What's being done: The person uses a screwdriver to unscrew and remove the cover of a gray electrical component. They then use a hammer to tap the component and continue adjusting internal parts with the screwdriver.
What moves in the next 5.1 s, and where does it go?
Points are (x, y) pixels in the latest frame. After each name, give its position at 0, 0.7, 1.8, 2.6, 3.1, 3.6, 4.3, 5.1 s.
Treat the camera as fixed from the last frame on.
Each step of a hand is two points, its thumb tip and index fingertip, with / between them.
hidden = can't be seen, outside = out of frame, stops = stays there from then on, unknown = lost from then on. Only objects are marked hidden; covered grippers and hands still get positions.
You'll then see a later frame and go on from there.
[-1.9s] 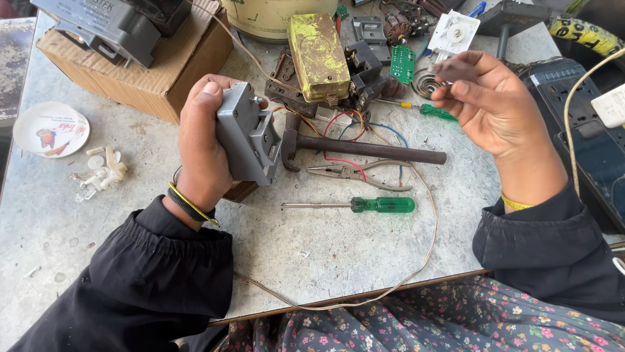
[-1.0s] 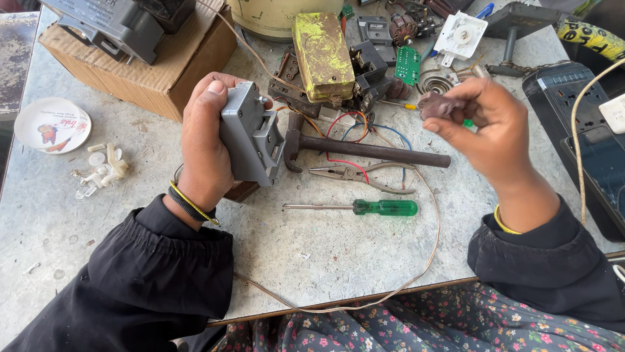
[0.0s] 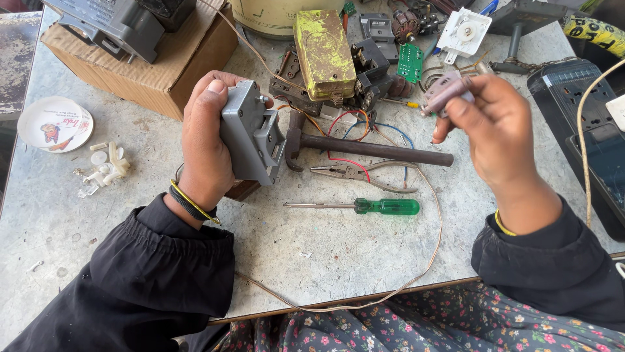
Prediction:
gray electrical component box: (253, 132) (249, 131) (249, 139) (251, 139) (257, 143) (250, 133) (268, 144) (263, 141)
small brown ceramic connector: (446, 94) (445, 97) (386, 116) stops
green-handled screwdriver with long shaft: (357, 205) (357, 205) (375, 201) (345, 211) (347, 213) (348, 198) (349, 213) (338, 210)
left hand: (215, 87)/(248, 90) (212, 85)/(243, 88) (210, 93)/(243, 97) (216, 97)/(250, 98) (226, 99)/(258, 103) (214, 90)/(241, 96) (245, 105)/(266, 111) (235, 99)/(257, 105)
right hand: (456, 102)/(447, 93) (471, 88)/(447, 107) (391, 216)/(377, 198) (360, 213)/(343, 211) (358, 219)/(331, 209) (359, 224)/(331, 199) (361, 219)/(341, 207) (364, 233)/(330, 213)

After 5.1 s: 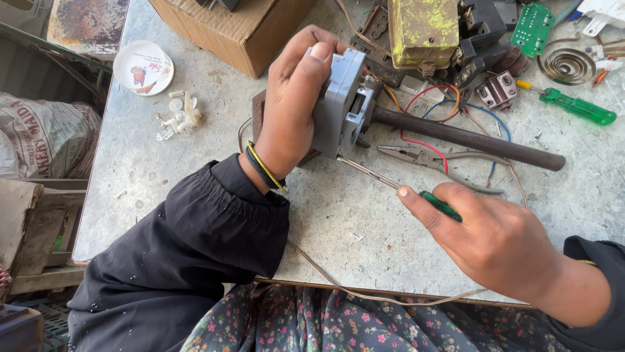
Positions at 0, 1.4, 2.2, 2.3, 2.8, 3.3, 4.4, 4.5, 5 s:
gray electrical component box: (344, 103) (343, 87) (369, 134) (367, 133) (350, 128) (346, 113) (320, 81) (317, 76) (317, 73)
green-handled screwdriver with long shaft: (415, 194) (417, 176) (471, 134) (474, 135) (475, 131) (467, 135) (456, 138) (450, 145) (443, 152)
left hand: (321, 50)/(344, 59) (319, 30)/(344, 51) (374, 65)/(424, 62) (367, 62)/(422, 53) (339, 56)/(395, 41) (328, 38)/(380, 42) (283, 15)/(324, 19) (280, 10)/(321, 14) (284, 0)/(327, 17)
right hand: (439, 224)/(404, 194) (451, 195)/(413, 172) (469, 163)/(476, 117) (469, 163)/(478, 116) (474, 155)/(476, 117) (473, 155)/(463, 121) (459, 176)/(450, 127) (456, 175)/(446, 133) (454, 179)/(441, 142)

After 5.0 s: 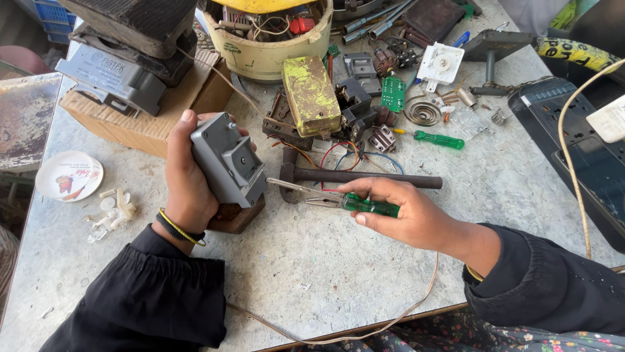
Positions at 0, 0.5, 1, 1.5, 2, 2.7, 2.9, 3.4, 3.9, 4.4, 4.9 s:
gray electrical component box: (228, 160) (209, 155) (209, 159) (218, 157) (234, 165) (243, 169) (240, 164) (234, 164) (243, 164) (248, 157) (242, 164)
green-handled screwdriver with long shaft: (346, 200) (344, 203) (344, 205) (344, 204) (348, 195) (350, 195) (349, 194) (348, 194) (349, 195) (351, 191) (341, 232)
left hand: (187, 114)/(228, 118) (174, 103)/(210, 113) (181, 107)/(213, 118) (176, 111)/(215, 117) (187, 141)/(228, 120) (218, 150)/(236, 121) (215, 142)/(234, 118) (203, 131)/(234, 121) (225, 139)/(240, 128) (227, 138)/(245, 116) (206, 135)/(245, 132)
right hand: (360, 220)/(342, 193) (361, 223)/(342, 193) (360, 224)/(341, 196) (360, 223)/(342, 194) (364, 218)/(345, 187) (364, 216)/(346, 186) (363, 217)/(346, 186) (363, 216)/(345, 186) (365, 216)/(348, 186) (369, 214)/(353, 184) (359, 246)/(334, 224)

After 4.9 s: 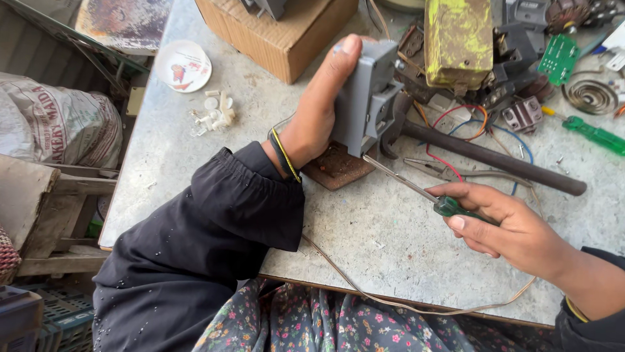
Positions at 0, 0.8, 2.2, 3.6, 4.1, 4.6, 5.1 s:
gray electrical component box: (369, 96) (382, 104) (374, 108) (361, 104) (377, 110) (382, 117) (374, 116)
green-handled screwdriver with long shaft: (437, 202) (434, 215) (417, 220) (445, 198) (449, 193) (445, 185) (451, 181)
left hand: (346, 49)/(381, 58) (367, 62)/(390, 69) (365, 71)/(377, 73) (343, 52)/(367, 72) (368, 76)/(381, 79) (373, 89)/(387, 86) (368, 96)/(382, 86)
right hand: (457, 225)/(431, 192) (446, 233)/(422, 205) (429, 236)/(409, 212) (451, 221)/(440, 188) (467, 209)/(442, 182) (463, 199)/(437, 170) (472, 200)/(442, 164)

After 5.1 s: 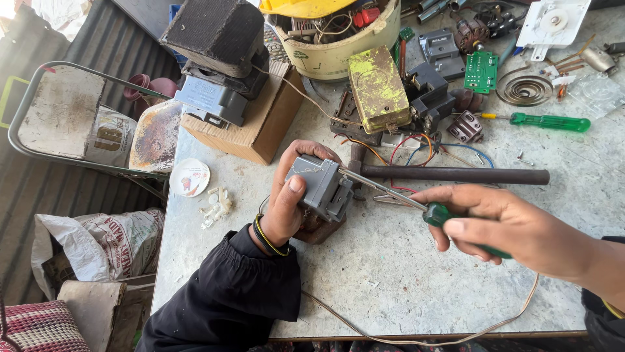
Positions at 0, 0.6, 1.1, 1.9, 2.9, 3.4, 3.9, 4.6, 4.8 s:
gray electrical component box: (320, 187) (319, 195) (328, 198) (308, 183) (315, 187) (320, 188) (320, 187) (321, 185) (326, 181)
green-handled screwdriver with long shaft: (428, 210) (428, 224) (429, 217) (426, 217) (420, 228) (433, 212) (428, 209) (425, 198) (426, 201)
left hand: (299, 180)/(326, 157) (312, 199)/(327, 170) (323, 197)/(330, 170) (280, 151)/(308, 141) (294, 159)/(321, 150) (302, 164)/(325, 151) (299, 160)/(320, 151) (304, 166)/(319, 143) (308, 187)/(306, 133)
right hand: (448, 225)/(418, 196) (454, 219)/(410, 213) (437, 245)/(410, 200) (440, 243)/(422, 209) (441, 240)/(418, 217) (448, 239)/(443, 201) (446, 237)/(452, 205) (447, 211)/(427, 188) (441, 218)/(426, 178)

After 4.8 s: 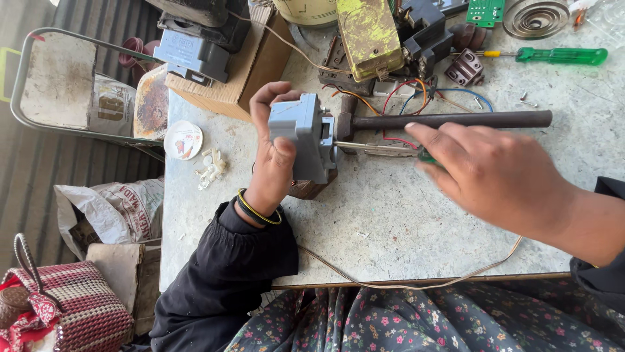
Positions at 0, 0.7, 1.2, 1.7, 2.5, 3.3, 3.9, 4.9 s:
gray electrical component box: (305, 137) (298, 131) (301, 131) (302, 127) (320, 133) (362, 152) (372, 162) (341, 183)
green-handled screwdriver with long shaft: (418, 153) (416, 136) (420, 142) (421, 138) (434, 163) (432, 163) (409, 193) (364, 165)
left hand: (280, 143)/(283, 86) (277, 125)/(290, 86) (287, 123)/(292, 85) (285, 117)/(293, 81) (285, 112)/(324, 96) (341, 139)/(353, 110) (354, 149)/(360, 119) (322, 176)/(345, 129)
right hand: (434, 170)/(416, 127) (437, 163)/(448, 127) (441, 163)/(445, 128) (436, 165)/(445, 124) (433, 157)/(441, 144) (422, 161)/(426, 147) (414, 179)/(415, 160) (474, 158)/(468, 148)

